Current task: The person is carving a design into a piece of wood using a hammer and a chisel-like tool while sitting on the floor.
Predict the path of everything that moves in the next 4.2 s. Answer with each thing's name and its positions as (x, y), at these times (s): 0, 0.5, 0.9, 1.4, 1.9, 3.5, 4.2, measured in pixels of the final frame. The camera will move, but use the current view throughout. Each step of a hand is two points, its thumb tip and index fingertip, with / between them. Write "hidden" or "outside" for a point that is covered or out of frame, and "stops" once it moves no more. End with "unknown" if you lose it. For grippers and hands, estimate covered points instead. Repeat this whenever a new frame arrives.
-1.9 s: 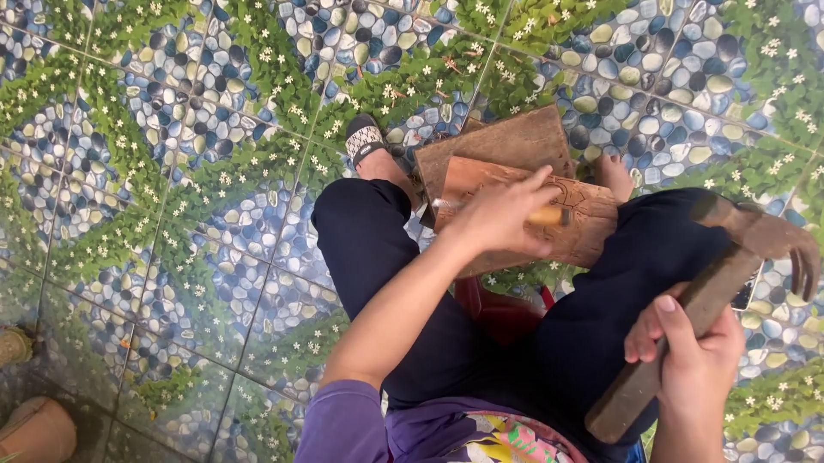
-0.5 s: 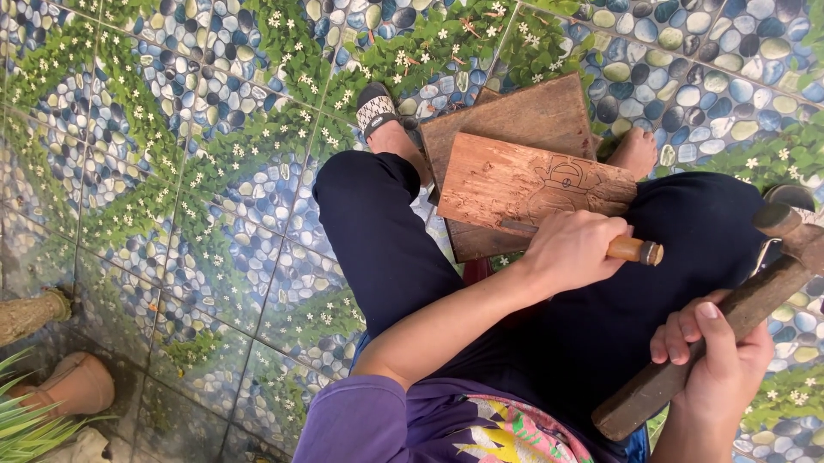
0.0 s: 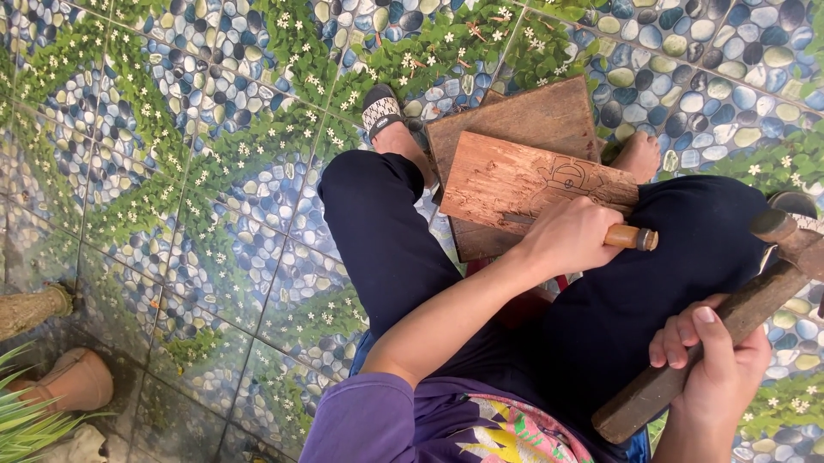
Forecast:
claw hammer with wooden handle: (747, 311) (723, 327) (725, 302) (715, 303) (738, 288) (724, 213) (735, 252)
chisel with orange wooden handle: (582, 230) (587, 224) (586, 224) (586, 230) (581, 196) (581, 196) (583, 205)
left hand: (615, 242)/(601, 246) (615, 232)/(605, 235) (614, 232)/(609, 233) (614, 235)/(612, 233) (616, 181)/(605, 198) (617, 189)/(613, 199) (610, 203)/(609, 205)
right hand: (699, 311)/(704, 315) (684, 336)/(681, 330) (694, 306)/(686, 301) (705, 314)/(693, 305) (720, 295)/(704, 284) (724, 222)/(723, 224) (703, 240)/(703, 255)

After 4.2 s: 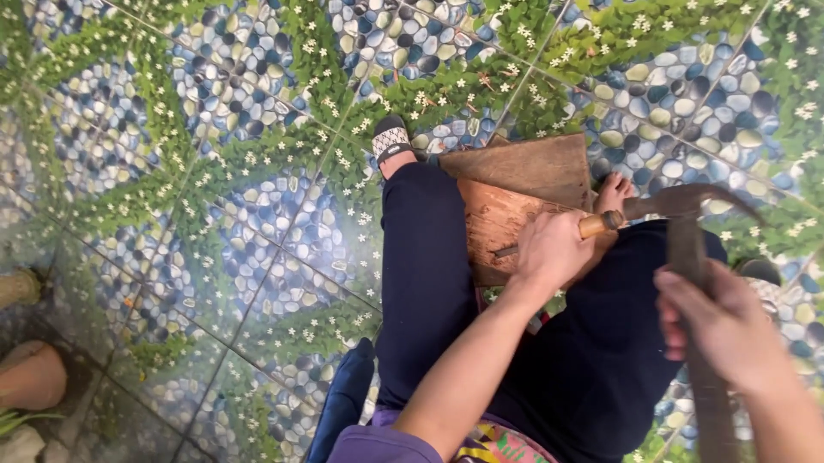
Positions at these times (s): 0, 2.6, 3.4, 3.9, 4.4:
claw hammer with wooden handle: (691, 283) (718, 294) (719, 275) (719, 271) (724, 284)
chisel with orange wooden handle: (561, 234) (575, 235) (541, 283) (591, 243) (583, 212)
left hand: (585, 234)/(585, 236) (602, 237)/(591, 236) (567, 255)/(545, 285) (656, 261)/(614, 229) (630, 210)/(624, 178)
right hand: (664, 270)/(664, 284) (696, 291)/(687, 301) (727, 238)/(705, 243) (729, 237)/(704, 240) (736, 240)/(714, 241)

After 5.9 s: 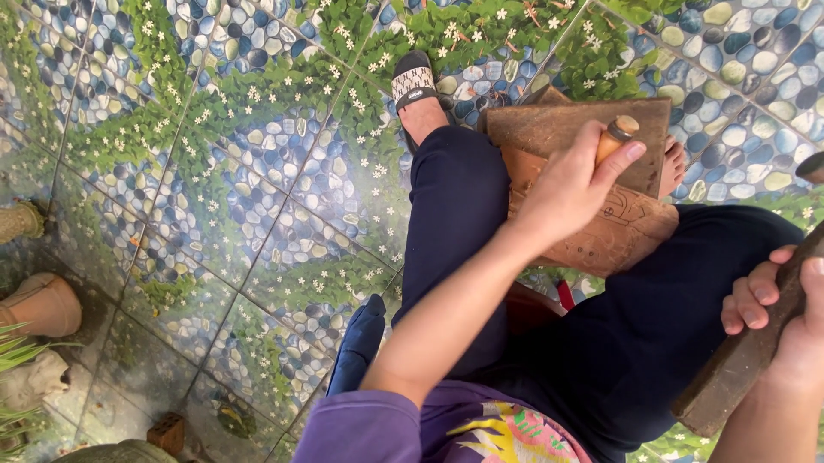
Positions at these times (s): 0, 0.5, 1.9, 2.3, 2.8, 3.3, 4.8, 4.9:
claw hammer with wooden handle: (780, 311) (775, 311) outside (765, 193) (746, 173) (805, 160) (785, 170) (793, 197)
chisel with orange wooden handle: (582, 170) (580, 171) (586, 192) (586, 190) (583, 187) (585, 187) (585, 193) (594, 191)
left hand: (638, 151)/(618, 154) (642, 154)/(589, 181) (618, 185)/(594, 206) (614, 184)/(591, 202) (614, 183)/(589, 198) (616, 186)/(592, 200) (621, 191)/(602, 200) (624, 191)/(600, 201)
right hand: (809, 266)/(777, 261) (797, 264)/(766, 264) (774, 166)/(804, 179) (733, 200)/(763, 202) (735, 177)/(748, 175) (751, 182)/(756, 177) (730, 216)/(755, 212) (751, 202)/(781, 196)

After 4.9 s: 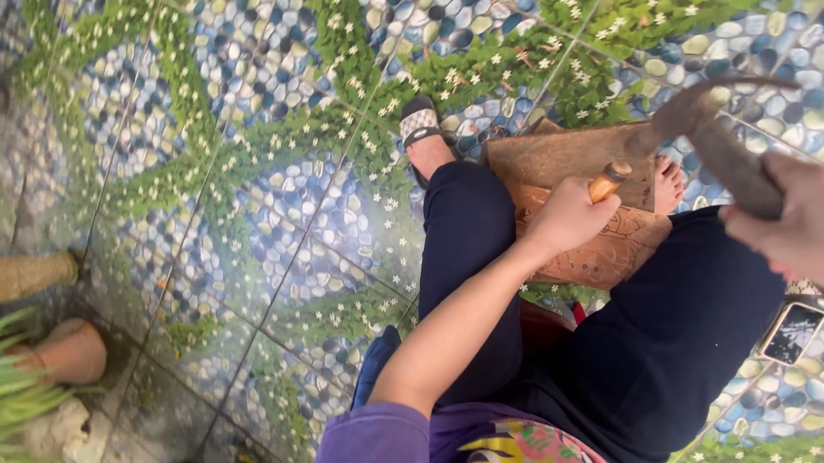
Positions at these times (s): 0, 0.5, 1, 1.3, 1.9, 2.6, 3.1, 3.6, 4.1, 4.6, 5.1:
claw hammer with wooden handle: (762, 197) (755, 194) (793, 185) (807, 188) (765, 209) (759, 196) (755, 196) (764, 202) (739, 198) (731, 197) (729, 199)
chisel with orange wooden handle: (581, 205) (581, 204) (578, 204) (587, 209) (583, 203) (550, 287) (581, 229) (552, 220) (557, 201) (568, 203) (554, 197)
left hand: (608, 203)/(587, 213) (610, 198)/(590, 212) (627, 187)/(593, 216) (626, 191)/(603, 219) (612, 185)/(595, 212) (579, 257)/(549, 291) (626, 220)/(600, 240) (585, 201)/(564, 233) (600, 174)/(565, 210) (612, 176)/(581, 212) (599, 171)/(571, 207)
right hand: (725, 205)/(751, 197) (721, 197)/(748, 205) (752, 190)/(768, 196) (761, 188)/(778, 194) (739, 222)/(769, 211) (726, 204)/(762, 203) (721, 205)/(757, 204) (724, 206)/(764, 210) (704, 201)/(732, 203) (694, 199)/(723, 197) (693, 201)/(725, 200)

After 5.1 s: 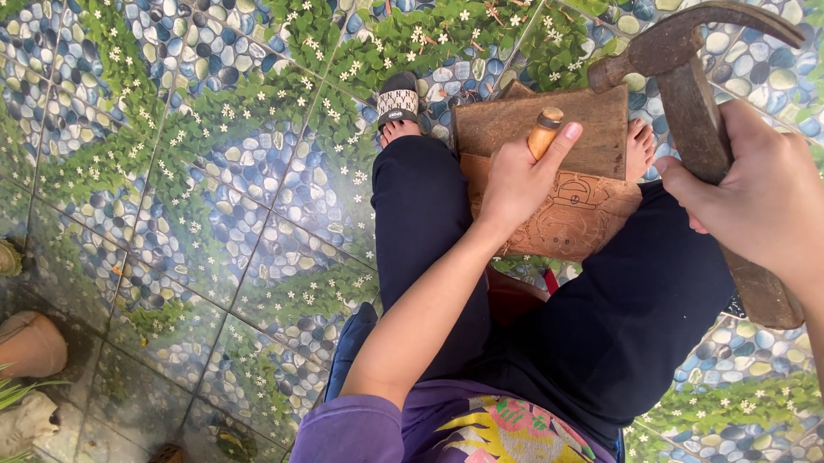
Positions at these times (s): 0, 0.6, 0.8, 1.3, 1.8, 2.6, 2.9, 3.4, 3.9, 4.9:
claw hammer with wooden handle: (708, 158) (703, 159) (687, 155) (628, 117) (679, 93) (689, 96) (687, 96) (682, 129) (716, 90) (725, 93)
chisel with orange wooden handle: (525, 161) (514, 160) (515, 156) (518, 173) (517, 165) (529, 169) (533, 171) (540, 175) (530, 173) (529, 175)
left hand: (574, 130)/(543, 171) (554, 126)/(527, 170) (557, 127)/(530, 167) (552, 162)/(545, 185) (544, 140)/(529, 171) (558, 153)/(542, 177) (562, 161)/(546, 181) (568, 163)/(548, 183) (562, 157)/(539, 185) (563, 167)/(547, 180)
right hand: (670, 162)/(703, 160) (668, 164)/(701, 162) (654, 166)/(686, 167) (639, 135)/(653, 113) (662, 118)/(685, 88) (666, 117)/(688, 79) (664, 119)/(687, 85) (667, 139)/(690, 127) (678, 131)/(693, 121) (677, 152)/(632, 64)

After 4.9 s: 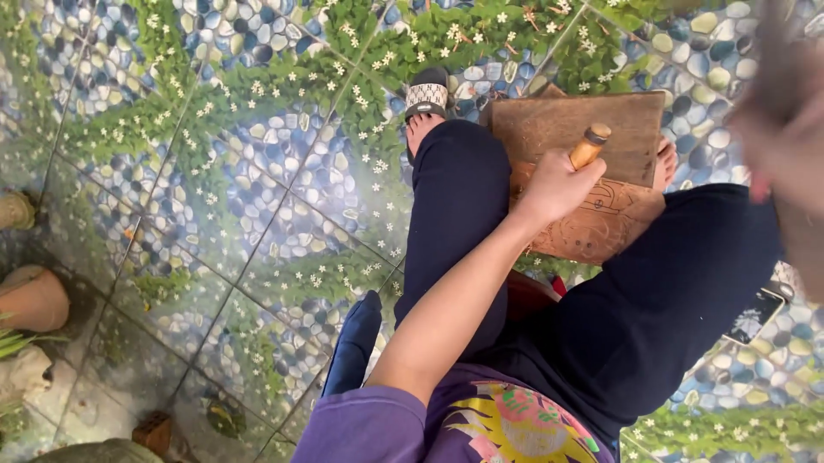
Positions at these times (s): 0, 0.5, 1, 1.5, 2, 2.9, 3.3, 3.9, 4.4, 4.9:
claw hammer with wooden handle: (783, 103) (804, 61) (725, 146) (752, 141) (748, 155) (723, 147) (717, 134) (733, 135) (751, 145) (746, 177)
chisel with orange wooden handle: (566, 170) (572, 170) (573, 165) (575, 171) (574, 167) (562, 178) (522, 212) (500, 187) (478, 199) (479, 229)
reddish carved wooden board: (579, 213) (579, 213) (579, 213) (579, 213) (579, 213) (590, 200) (583, 191) (589, 195) (559, 194) (554, 194)
left hand: (602, 164)/(584, 176) (604, 169)/(582, 180) (601, 167)/(580, 176) (604, 168)/(583, 177) (605, 167)/(581, 176) (601, 168)/(569, 189) (564, 196)/(526, 221) (534, 160)/(520, 197) (532, 224)/(496, 213) (502, 241)/(492, 225)
right hand: (725, 158)/(689, 67) (740, 141)/(743, 105) (719, 156)/(737, 150) (724, 157)/(749, 149) (730, 169)/(757, 163) (686, 137)/(699, 138) (683, 125)/(699, 124) (702, 117)/(716, 122) (728, 122)/(737, 124) (746, 127)/(756, 131)

